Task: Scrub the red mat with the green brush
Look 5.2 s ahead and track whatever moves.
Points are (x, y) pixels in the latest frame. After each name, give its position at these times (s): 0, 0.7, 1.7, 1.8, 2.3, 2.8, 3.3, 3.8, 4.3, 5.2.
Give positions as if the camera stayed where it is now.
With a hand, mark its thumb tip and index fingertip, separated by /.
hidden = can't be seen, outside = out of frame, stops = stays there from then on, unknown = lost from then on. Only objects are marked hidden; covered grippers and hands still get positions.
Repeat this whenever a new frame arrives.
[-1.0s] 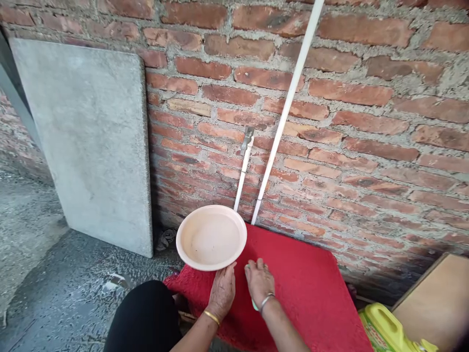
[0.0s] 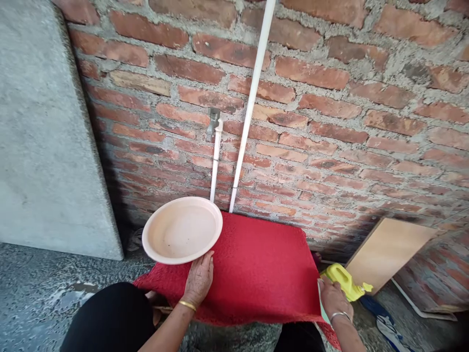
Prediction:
green scrub brush: (325, 300) hidden hidden (296, 294) (217, 271) (226, 260) (214, 261) (241, 255) (306, 277) (220, 245)
left hand: (209, 260)/(214, 252) (204, 257)/(211, 257) (214, 265)/(221, 259) (224, 274)/(232, 271) (245, 306)/(244, 302) (238, 297)/(237, 297) (235, 300)/(235, 299) (210, 264)/(216, 255) stops
right hand: (323, 280)/(321, 280) (215, 272)/(210, 266) unknown

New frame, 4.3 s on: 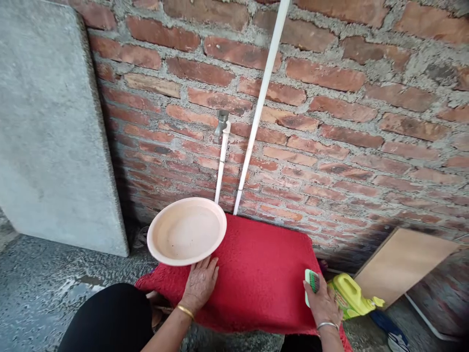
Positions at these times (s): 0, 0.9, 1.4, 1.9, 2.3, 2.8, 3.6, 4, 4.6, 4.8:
green scrub brush: (311, 286) (223, 248) (280, 260) (253, 250) (231, 242) (245, 239) (266, 244) (228, 239) (314, 260) (290, 246)
right hand: (306, 278)/(319, 273) (222, 248)/(227, 237) (278, 258)/(284, 249) unknown

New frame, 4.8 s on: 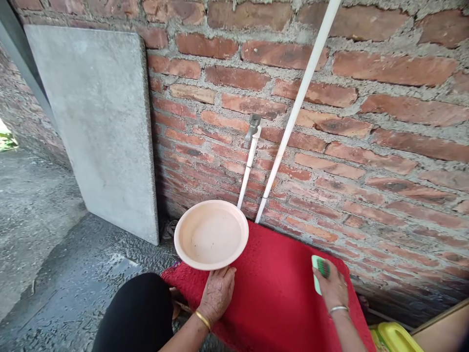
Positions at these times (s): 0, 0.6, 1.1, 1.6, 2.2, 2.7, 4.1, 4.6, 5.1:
green scrub brush: (321, 272) (260, 242) (347, 281) (255, 240) (310, 249) hidden hidden outside (318, 339)
right hand: (316, 266)/(323, 260) (260, 244)/(261, 233) (341, 270)/(353, 271) (254, 243)/(254, 230) (307, 247)/(312, 240) unknown

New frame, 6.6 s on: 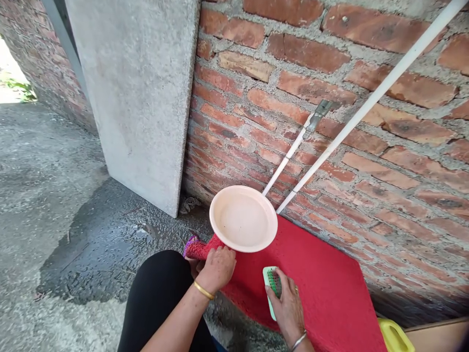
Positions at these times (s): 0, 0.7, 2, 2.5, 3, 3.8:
green scrub brush: (273, 287) (314, 310) (276, 268) (379, 348) (263, 261) (278, 247)
left hand: (232, 260)/(231, 258) (240, 263)/(239, 259) (242, 264)/(240, 262) (243, 262)/(242, 258) (244, 262)/(243, 259) (244, 264)/(244, 264)
right hand: (268, 283)/(271, 268) (312, 305)/(318, 292) (276, 269)/(277, 256) (371, 330)/(377, 332) (266, 267)/(264, 252) (277, 246)/(280, 238)

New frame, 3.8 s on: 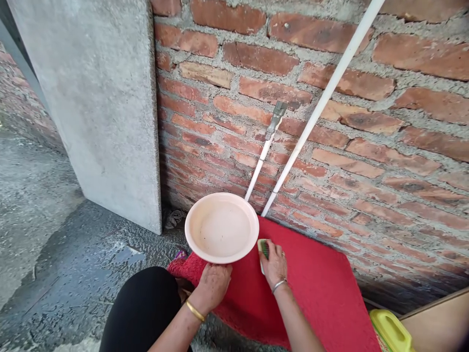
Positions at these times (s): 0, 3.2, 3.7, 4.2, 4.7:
green scrub brush: (264, 252) (338, 321) (267, 271) (375, 347) (314, 327)
left hand: (226, 277)/(228, 276) (250, 277)/(257, 277) (235, 279)/(246, 274) (246, 275)/(249, 264) (244, 275)/(246, 265)
right hand: (263, 251)/(266, 243) (324, 312)/(325, 295) (268, 279)/(266, 265) (375, 342)/(377, 335) (316, 340)/(312, 317)

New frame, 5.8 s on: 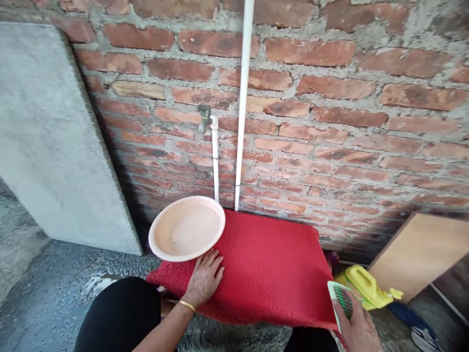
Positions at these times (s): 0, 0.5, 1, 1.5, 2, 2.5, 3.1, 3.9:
green scrub brush: (279, 276) (227, 245) (304, 253) (263, 242) (243, 229) (315, 246) (232, 233) (314, 241)

